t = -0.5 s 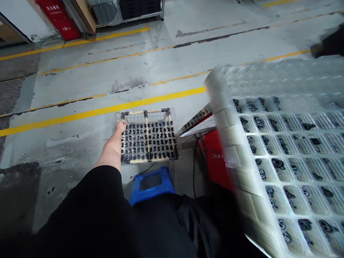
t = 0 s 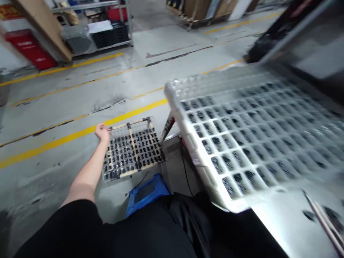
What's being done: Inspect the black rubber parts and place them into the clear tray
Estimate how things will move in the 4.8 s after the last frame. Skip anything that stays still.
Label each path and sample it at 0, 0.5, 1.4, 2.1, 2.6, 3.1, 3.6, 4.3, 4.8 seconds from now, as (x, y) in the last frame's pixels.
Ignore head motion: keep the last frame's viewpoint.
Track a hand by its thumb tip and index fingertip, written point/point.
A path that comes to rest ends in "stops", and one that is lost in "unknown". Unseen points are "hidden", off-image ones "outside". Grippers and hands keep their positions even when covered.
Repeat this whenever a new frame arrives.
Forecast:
craft knife with cream handle: (321, 217) (321, 217) (314, 223) outside hidden outside outside outside outside

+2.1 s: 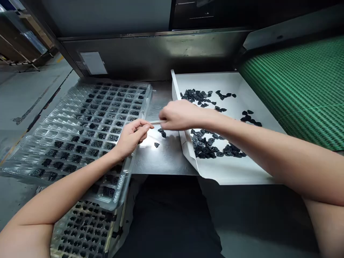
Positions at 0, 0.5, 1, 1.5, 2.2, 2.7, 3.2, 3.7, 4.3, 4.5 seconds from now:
craft knife with cream handle: (159, 123) (200, 69) (181, 99) (183, 99) (187, 119) (182, 118) (186, 109) (183, 116) (164, 129) (167, 128)
black rubber part: hidden hidden hidden hidden (175, 135) (179, 136) (181, 128) (180, 127) (174, 135) (178, 135)
black rubber part: hidden hidden hidden hidden (172, 139) (175, 139) hidden hidden (168, 145) (169, 145)
left hand: (152, 125)/(152, 129) (163, 138)/(162, 133) (161, 129)/(157, 122) (168, 120)/(165, 114) (178, 105)/(191, 115) (182, 107)/(193, 117) (182, 131)/(184, 120) (180, 131)/(182, 121) (179, 130)/(176, 138) (177, 131)/(178, 134)
right hand: (165, 124)/(170, 125) (206, 92)/(204, 90) (197, 104)/(186, 112) (199, 106)/(189, 111) (183, 132)/(179, 128) (183, 133)/(181, 129) (187, 124)/(189, 128) (184, 124)/(186, 128) (179, 138)/(177, 130) (187, 138)/(182, 133)

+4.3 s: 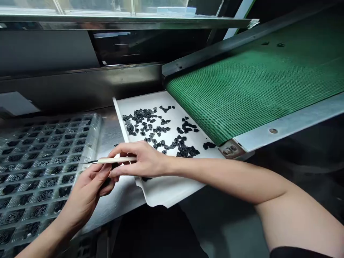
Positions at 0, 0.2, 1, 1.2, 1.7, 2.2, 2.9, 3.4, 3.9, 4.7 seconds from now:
craft knife with cream handle: (112, 160) (112, 159) (119, 128) (113, 135) (116, 139) (121, 153) (115, 163) (116, 163) (117, 164) (129, 152)
black rubber part: (109, 171) (110, 170) (106, 161) (99, 157) (95, 158) (95, 161) (98, 166) (98, 169) (98, 168) (97, 164)
left hand: (112, 163)/(118, 169) (110, 166)/(118, 165) (102, 160)/(110, 156) (95, 155)/(104, 154) (91, 157)/(101, 153) (90, 160)/(100, 155) (95, 167)/(102, 158) (96, 167)/(104, 160) (94, 166)/(104, 160) (98, 161)/(106, 159)
right hand: (112, 173)/(111, 164) (110, 176)/(112, 168) (122, 139)/(113, 137) (120, 140)/(116, 142) (121, 146)/(119, 146) (120, 157)/(114, 153) (119, 165)/(104, 152) (118, 165)/(104, 155) (119, 166)/(104, 153) (125, 154)/(116, 146)

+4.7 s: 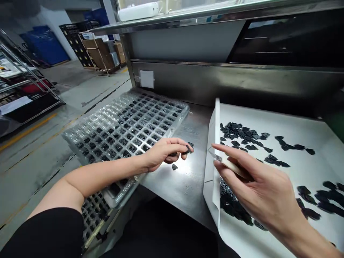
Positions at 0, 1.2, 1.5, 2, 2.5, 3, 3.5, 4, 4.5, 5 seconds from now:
craft knife with cream handle: (228, 164) (218, 170) (223, 171) (238, 168) (239, 165) (256, 154) (248, 158) (240, 159) (227, 172) (222, 172)
black rubber part: (187, 150) (112, 117) hidden hidden hidden hidden hidden hidden hidden hidden
black rubber part: hidden hidden hidden (208, 160) (213, 161) (227, 157) (217, 166) (210, 161) (200, 159) (198, 158)
left hand: (191, 149)/(194, 151) (116, 107)/(113, 112) (120, 95)/(124, 104) (227, 123)/(239, 135) (223, 124)/(232, 130) (200, 200)/(204, 210) (199, 172)/(210, 148) (212, 166)/(215, 154) (200, 161)/(199, 153) (199, 162)/(197, 153)
right hand: (221, 163)/(215, 147) (210, 173)/(202, 158) (211, 172)/(203, 158) (218, 164)/(211, 154) (216, 164)/(212, 160) (229, 160)/(231, 157) (222, 170)/(220, 165) (223, 163)/(214, 166) (217, 170)/(208, 154) (213, 171)/(208, 152)

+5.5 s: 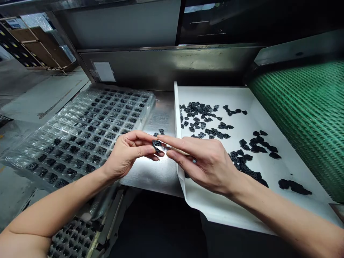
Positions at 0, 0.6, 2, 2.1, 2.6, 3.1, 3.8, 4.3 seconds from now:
craft knife with cream handle: (172, 149) (168, 145) (176, 154) (175, 155) (186, 141) (184, 147) (179, 154) (184, 153)
black rubber part: (157, 145) (157, 148) (163, 154) (164, 155) (163, 153) (156, 151) (70, 125) hidden
left hand: (157, 148)/(156, 141) (157, 149)/(156, 143) (163, 158)/(163, 147) (164, 160)/(164, 149) (164, 156)/(164, 148) (160, 152)/(160, 146) (73, 124)/(74, 122) (54, 112)/(56, 114)
right hand: (170, 153)/(160, 137) (173, 150)/(161, 136) (177, 153)/(168, 157) (177, 154)/(170, 159) (175, 145)/(182, 153) (174, 151)/(171, 148) (171, 159)/(168, 153) (174, 154)/(168, 151)

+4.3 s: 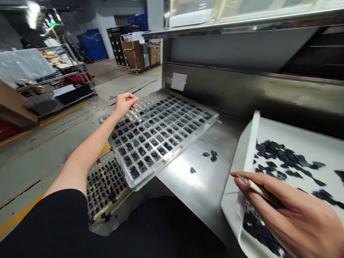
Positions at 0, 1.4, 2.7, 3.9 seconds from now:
left hand: (137, 99)/(136, 101) outside outside outside

